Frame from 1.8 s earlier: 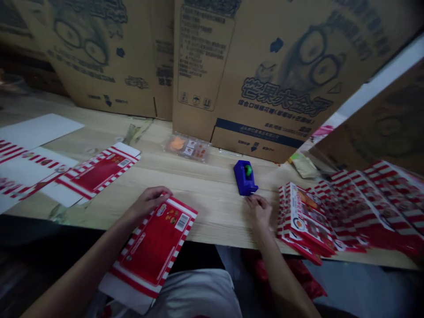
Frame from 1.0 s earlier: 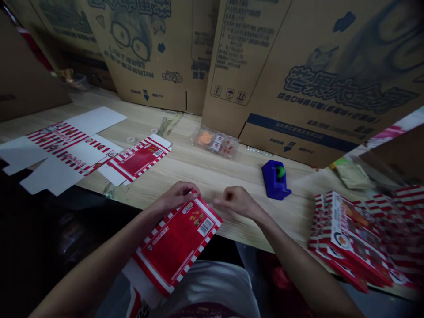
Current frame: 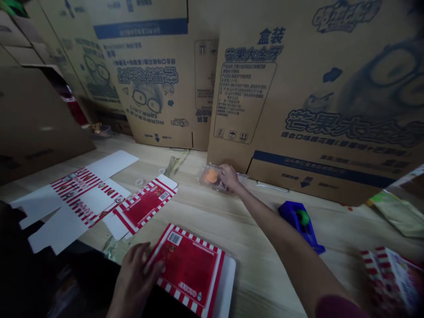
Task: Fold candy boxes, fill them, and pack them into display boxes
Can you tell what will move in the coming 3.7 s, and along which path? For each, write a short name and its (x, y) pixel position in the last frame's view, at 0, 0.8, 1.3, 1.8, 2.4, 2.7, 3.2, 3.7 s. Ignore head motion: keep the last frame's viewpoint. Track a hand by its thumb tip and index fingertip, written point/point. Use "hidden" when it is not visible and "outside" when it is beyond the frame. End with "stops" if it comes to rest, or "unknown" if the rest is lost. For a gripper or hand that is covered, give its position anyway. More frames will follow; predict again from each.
red striped candy box: (191, 269) (188, 249) (190, 257) (203, 250) outside outside outside outside
clear wrapped candy tray: (217, 178) (252, 250) (235, 256) hidden hidden hidden hidden hidden
left hand: (161, 261)/(153, 244) (191, 273)/(192, 224) (200, 287)/(200, 234) (217, 275)/(201, 226) (203, 306)/(198, 259) (208, 299)/(205, 290) (205, 297)/(206, 289) (212, 290)/(210, 290)
right hand: (220, 171)/(218, 170) (247, 217)/(242, 208) (246, 237)/(242, 224) (238, 265)/(250, 254) (246, 293)/(245, 263) (242, 290)/(245, 299) (239, 296)/(232, 294) (241, 288)/(245, 288)

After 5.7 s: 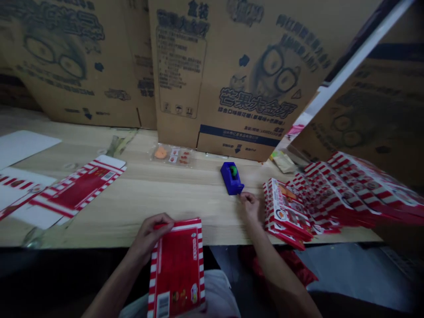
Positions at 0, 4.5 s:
red striped candy box: (178, 268) (283, 204)
red striped candy box: (76, 189) (93, 189)
left hand: (174, 224)/(170, 232) (106, 197)/(90, 176)
right hand: (242, 194)/(241, 198) (229, 213)/(228, 204)

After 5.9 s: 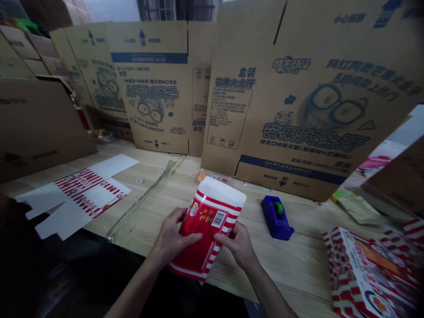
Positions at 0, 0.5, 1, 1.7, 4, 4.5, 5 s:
red striped candy box: (205, 230) (210, 239) (214, 284) (217, 294) (191, 280) (186, 294) (189, 248)
left hand: (202, 233)/(194, 212) (199, 238)/(201, 241) (196, 246)/(193, 223) (205, 239)/(203, 235) (206, 226)/(204, 228) (211, 239)/(208, 245) (175, 213)/(175, 215)
right hand: (214, 234)/(214, 221) (223, 227)/(222, 222) (231, 255)/(234, 236) (233, 244)/(232, 237) (286, 237)/(282, 242) (214, 254)/(222, 254) (201, 207)/(202, 209)

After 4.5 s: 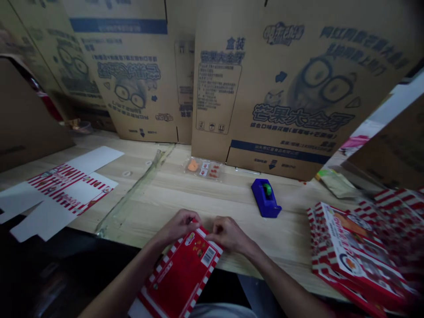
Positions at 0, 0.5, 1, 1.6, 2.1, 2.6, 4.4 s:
red striped candy box: (180, 276) (181, 235) (173, 222) (165, 218) (176, 223) (184, 228) (211, 259)
clear wrapped candy tray: (204, 169) (204, 169) (210, 183) (221, 198) (221, 214) hidden hidden
left hand: (202, 224)/(200, 230) (164, 203)/(165, 205) (160, 246)/(166, 204) (170, 236)/(170, 201) (187, 240)/(186, 203) (194, 244)/(193, 205) unknown
right hand: (206, 237)/(214, 236) (192, 194)/(194, 197) (206, 196)/(207, 194) (221, 178)/(218, 177) (206, 210)/(200, 210) unknown

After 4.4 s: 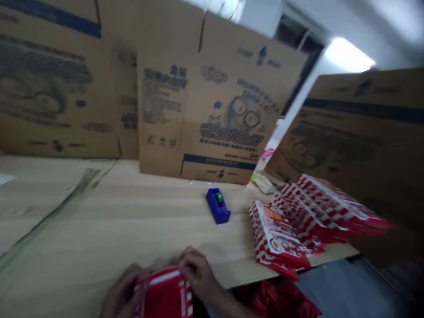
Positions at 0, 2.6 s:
red striped candy box: (164, 296) outside
right hand: (180, 266)/(181, 271) (225, 220)/(225, 226)

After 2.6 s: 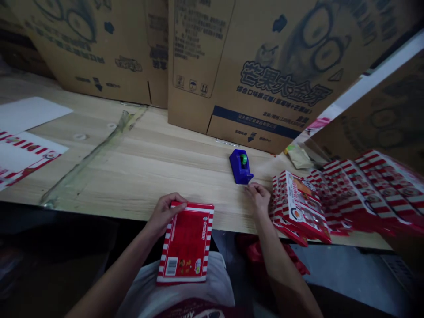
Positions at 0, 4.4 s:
left hand: (187, 204)/(184, 205) (105, 208)/(113, 202)
right hand: (247, 181)/(244, 187) (74, 262)/(49, 259)

